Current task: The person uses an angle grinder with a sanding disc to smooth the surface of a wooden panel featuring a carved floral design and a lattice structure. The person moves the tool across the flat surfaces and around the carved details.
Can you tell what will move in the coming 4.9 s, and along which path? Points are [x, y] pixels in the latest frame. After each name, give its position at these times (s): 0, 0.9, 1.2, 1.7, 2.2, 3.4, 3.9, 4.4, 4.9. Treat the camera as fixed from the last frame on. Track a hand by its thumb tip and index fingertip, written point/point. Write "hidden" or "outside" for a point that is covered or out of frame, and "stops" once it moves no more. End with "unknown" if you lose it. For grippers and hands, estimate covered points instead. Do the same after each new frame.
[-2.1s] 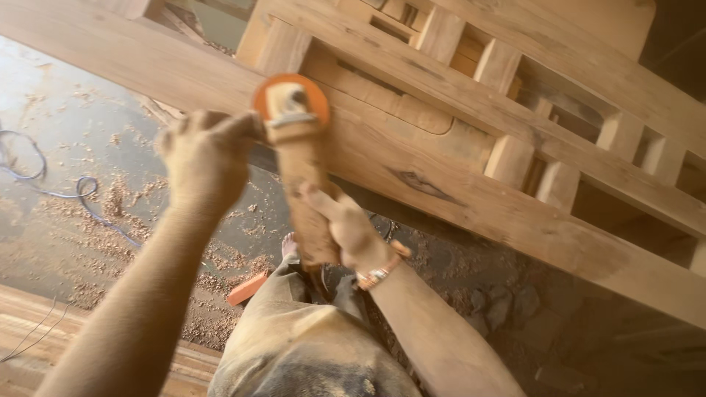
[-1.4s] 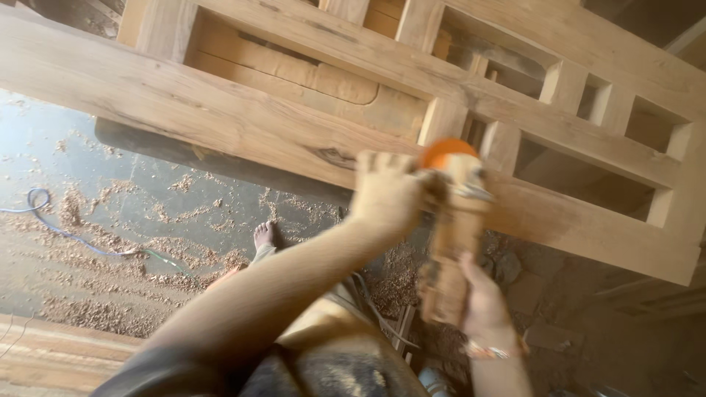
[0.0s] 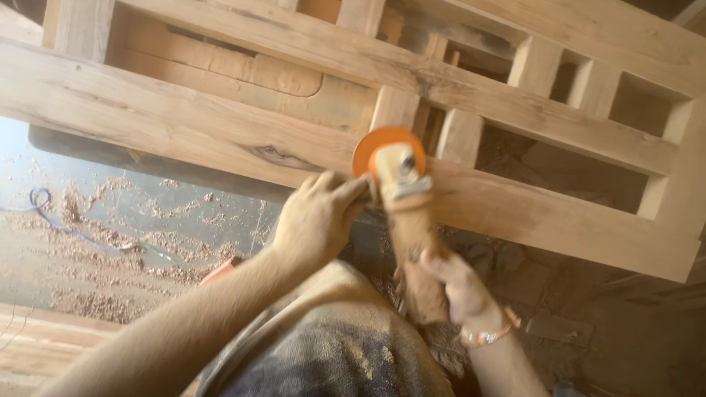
angle grinder with orange sanding disc: [411, 224] [418, 217] [458, 263] [521, 168] [462, 253] [368, 127] [497, 185] [620, 228] [502, 203]
left hand: [361, 205]/[366, 190] [367, 195]/[375, 176] [412, 237]/[424, 216] [486, 128]/[496, 124] [421, 226]/[427, 211] [309, 92]/[326, 87] [455, 148]/[469, 138] [594, 190]/[600, 174] [462, 167]/[471, 163]
right hand: [427, 251]/[404, 257] [434, 246]/[412, 253] [472, 292]/[440, 281] [532, 187]/[495, 196] [475, 283]/[445, 276] [378, 164]/[357, 166] [505, 215]/[468, 214] [630, 253]/[584, 248] [511, 232]/[477, 233]

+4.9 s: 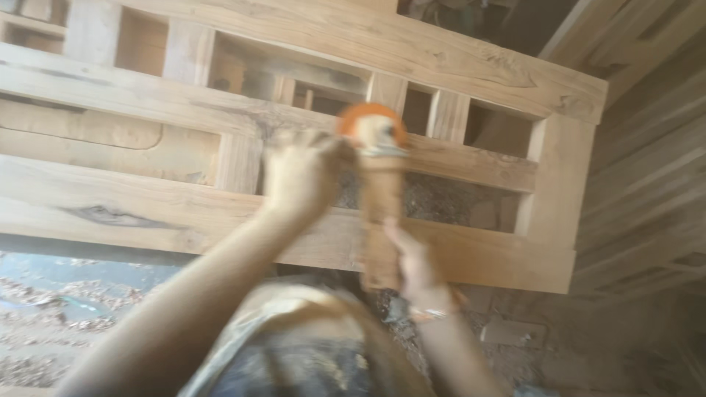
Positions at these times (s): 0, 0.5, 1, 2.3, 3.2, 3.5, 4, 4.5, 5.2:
angle grinder with orange sanding disc: [382, 192] [438, 189] [543, 215] [539, 201] [232, 135] [153, 114] outside [160, 115] [153, 99]
left hand: [335, 161]/[348, 155] [403, 150]/[407, 148] [518, 185]/[525, 164] [514, 164]/[517, 159] [163, 114]/[176, 115] [75, 96]/[82, 80] outside [81, 103]/[88, 103] [72, 87]/[79, 86]
right hand: [392, 221]/[366, 224] [451, 217]/[419, 216] [552, 243]/[516, 237] [550, 226]/[510, 224] [258, 160]/[249, 169] [181, 130]/[187, 150] [169, 6]/[181, 40] [197, 136]/[206, 159] [193, 119]/[196, 141]

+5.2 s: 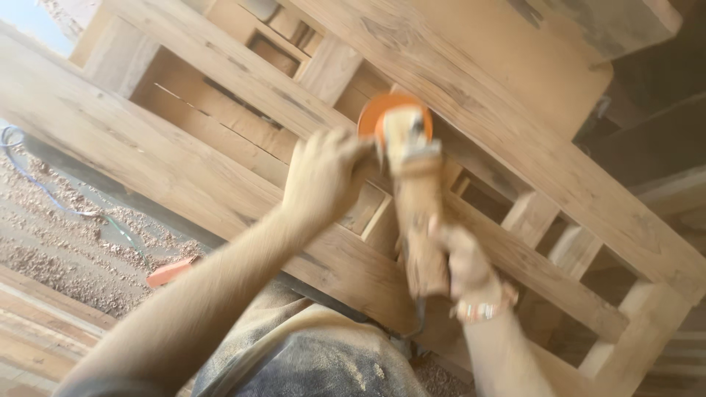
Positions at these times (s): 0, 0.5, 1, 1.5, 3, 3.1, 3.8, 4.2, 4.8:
angle grinder with orange sanding disc: [417, 193] [433, 111] [328, 122] [340, 108] [244, 132] [288, 170] [459, 255] [365, 206] [169, 93]
left hand: [370, 162]/[369, 159] [387, 73]/[394, 72] [271, 89]/[269, 97] [279, 67]/[280, 76] [191, 78]/[199, 66] [244, 117]/[250, 103] [437, 216]/[450, 206] [331, 160]/[347, 148] [118, 35]/[120, 28]
right hand: [437, 220]/[409, 225] [449, 134]/[426, 134] [348, 143]/[329, 162] [360, 128]/[343, 148] [246, 153]/[230, 160] [296, 194]/[274, 197] [470, 276]/[435, 273] [369, 226]/[341, 227] [175, 117]/[168, 129]

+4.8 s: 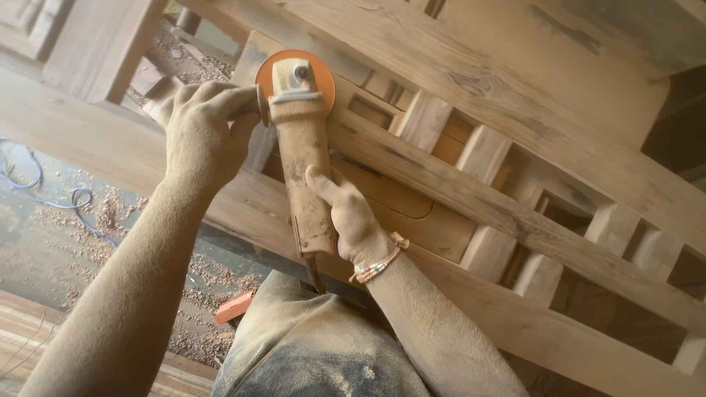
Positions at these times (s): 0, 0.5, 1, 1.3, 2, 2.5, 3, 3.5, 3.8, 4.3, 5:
angle grinder with orange sanding disc: [302, 149] [445, 227] [548, 271] [508, 246] [584, 286] [530, 259] [456, 150] [468, 143] [476, 239] [560, 179] [442, 99]
left hand: [258, 106]/[257, 99] [416, 187]/[417, 184] [514, 229]/[525, 220] [466, 205]/[485, 205] [556, 251]/[570, 237] [496, 219]/[508, 211] [415, 107]/[413, 115] [431, 98]/[421, 116] [438, 212]/[436, 197] [534, 132]/[529, 139] [405, 43]/[407, 50]
right hand: [316, 171]/[298, 180] [457, 253]/[426, 253] [560, 295]/[522, 288] [515, 273]/[484, 275] [589, 307]/[551, 298] [540, 282]/[503, 278] [473, 171]/[447, 179] [490, 174]/[464, 192] [495, 268]/[457, 254] [572, 203]/[537, 201] [457, 128]/[426, 123]

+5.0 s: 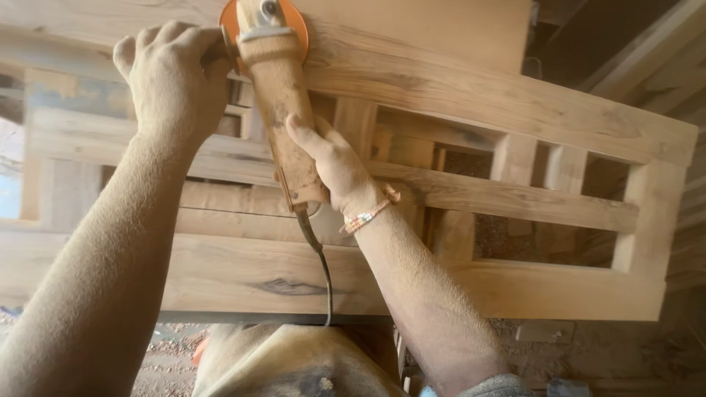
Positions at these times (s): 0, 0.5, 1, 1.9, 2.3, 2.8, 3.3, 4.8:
angle grinder with orange sanding disc: [282, 94] [518, 169] [612, 191] [351, 103] [468, 124] [681, 180] [663, 187] [490, 181]
left hand: [210, 49]/[222, 55] [472, 138]/[482, 129] [594, 157]/[597, 137] [298, 71]/[299, 68] [428, 88]/[427, 88] [661, 148]/[662, 131] [658, 163]/[655, 139] [443, 146]/[443, 136]
right hand: [298, 124]/[284, 124] [526, 196]/[500, 202] [630, 211]/[582, 207] [372, 123]/[350, 123] [489, 150]/[456, 149] [697, 199]/[647, 202] [681, 206]/[632, 205] [514, 213]/[477, 207]

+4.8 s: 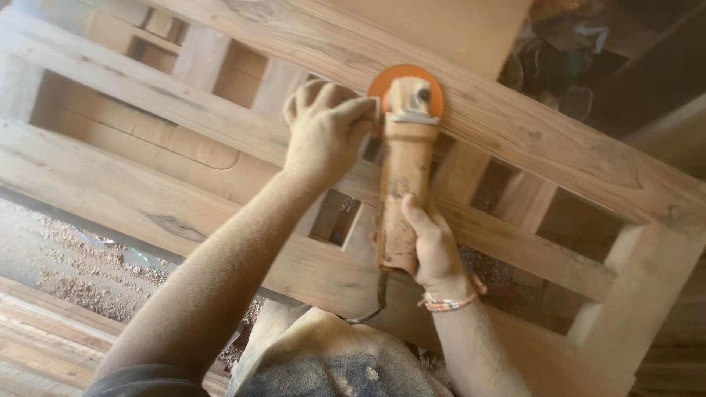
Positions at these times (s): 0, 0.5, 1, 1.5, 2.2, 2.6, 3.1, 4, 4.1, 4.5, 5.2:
angle grinder with orange sanding disc: [406, 167] [573, 235] [507, 182] [559, 212] [690, 297] [626, 251] [439, 135] [620, 202] [635, 215] [674, 248] [603, 206]
left hand: [369, 119]/[374, 111] [556, 192]/[572, 174] [481, 138]/[490, 126] [537, 163]/[536, 158] [690, 265]/outside [625, 207]/[620, 189] [406, 89]/[404, 94] [622, 146]/[615, 141] [640, 163]/[638, 152] [671, 203]/[683, 188] [595, 154]/[591, 141]
right hand: [410, 200]/[389, 191] [577, 261]/[534, 255] [507, 217]/[482, 212] [566, 245]/[532, 235] [694, 324]/[646, 304] [637, 279]/[586, 268] [448, 157]/[420, 152] [624, 224]/[582, 216] [640, 236]/[597, 225] [689, 271]/[641, 256] [627, 233]/[583, 225]

